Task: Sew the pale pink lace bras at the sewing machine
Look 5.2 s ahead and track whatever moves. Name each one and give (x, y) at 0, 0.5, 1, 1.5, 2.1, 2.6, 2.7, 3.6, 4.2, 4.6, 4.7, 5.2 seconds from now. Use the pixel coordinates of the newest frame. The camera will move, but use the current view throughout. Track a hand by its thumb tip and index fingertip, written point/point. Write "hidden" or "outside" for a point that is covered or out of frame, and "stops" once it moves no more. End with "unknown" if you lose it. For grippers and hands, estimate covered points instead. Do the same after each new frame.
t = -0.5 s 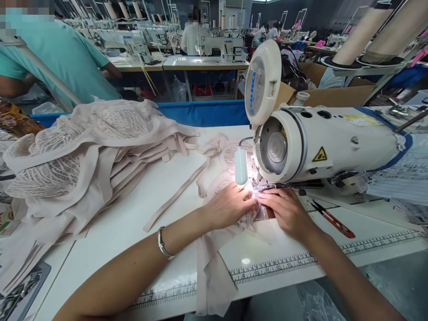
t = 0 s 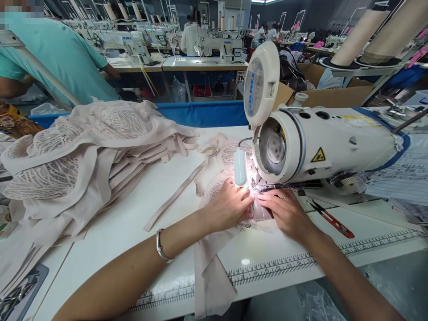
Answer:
pale pink lace bra: (217, 198) (217, 197) (216, 197) (217, 197) (217, 198) (214, 189) (214, 189) (211, 181) (210, 181) (209, 181) (209, 180) (200, 184)
red thread snips: (333, 220) (333, 220) (333, 220) (333, 220) (333, 220) (333, 220) (333, 220) (332, 220) (314, 213) (303, 204) (299, 201) (285, 191)
left hand: (252, 210)/(249, 202) (253, 208)/(248, 195) (250, 206)/(247, 209) (252, 210)/(252, 208) (251, 215)/(259, 205) (243, 201)/(256, 198) (244, 200)/(257, 199) (239, 188)/(250, 192) (230, 180)/(243, 188) (233, 179)/(244, 183) (230, 178)/(242, 184) (228, 194)/(234, 184)
right hand: (272, 203)/(257, 204) (274, 203)/(258, 201) (274, 203)/(259, 205) (274, 201)/(257, 199) (274, 199)/(261, 200) (272, 199)/(259, 194) (272, 198)/(260, 194) (329, 225)/(324, 212) (315, 213)/(308, 207) unknown

